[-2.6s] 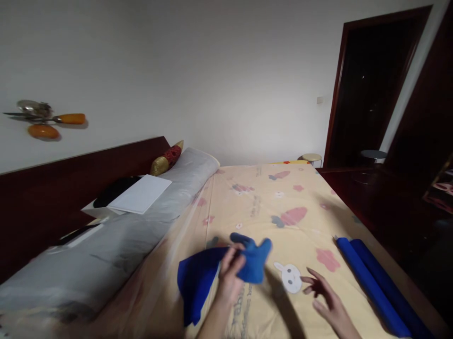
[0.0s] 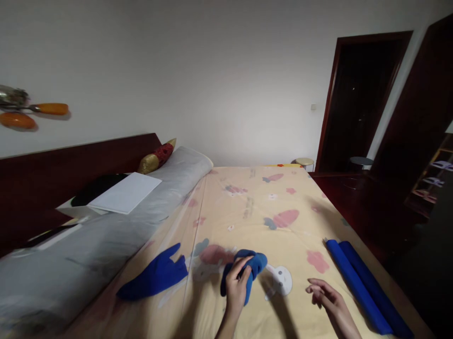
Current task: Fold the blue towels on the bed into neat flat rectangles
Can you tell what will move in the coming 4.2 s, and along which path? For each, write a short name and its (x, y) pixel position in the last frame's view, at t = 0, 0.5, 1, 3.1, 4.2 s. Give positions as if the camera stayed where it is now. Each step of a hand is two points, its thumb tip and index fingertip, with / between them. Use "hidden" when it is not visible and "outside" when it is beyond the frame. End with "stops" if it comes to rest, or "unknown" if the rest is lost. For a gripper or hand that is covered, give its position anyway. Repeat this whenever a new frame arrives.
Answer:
lighter blue towel: (246, 270) (275, 302) (297, 302) (288, 292) (275, 298)
left hand: (251, 264)/(252, 258) (259, 267)/(261, 260) (279, 278)/(281, 277) (219, 272)/(217, 272) (182, 293)/(187, 284)
right hand: (314, 288)/(308, 281) (298, 312)/(292, 312) (308, 295)/(301, 284) (354, 287)/(350, 281) (367, 292)/(364, 286)

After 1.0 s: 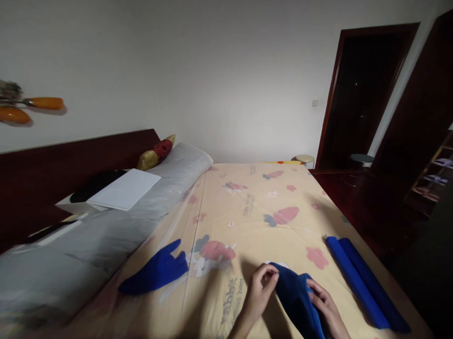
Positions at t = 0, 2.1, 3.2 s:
lighter blue towel: (297, 299) (288, 290) (275, 295)
left hand: (279, 276)/(281, 275) (219, 269)/(217, 269) (182, 289)/(187, 280)
right hand: (309, 293)/(301, 282) (354, 285)/(350, 278) (367, 290)/(364, 284)

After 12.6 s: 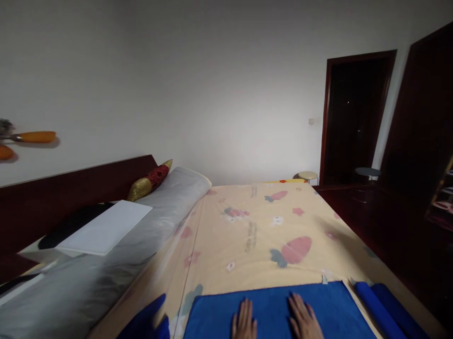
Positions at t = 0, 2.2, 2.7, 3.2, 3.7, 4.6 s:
lighter blue towel: (273, 314) (273, 314) (274, 318) (276, 321) outside outside
left hand: (252, 323)/(252, 304) (278, 297)/(271, 289) unknown

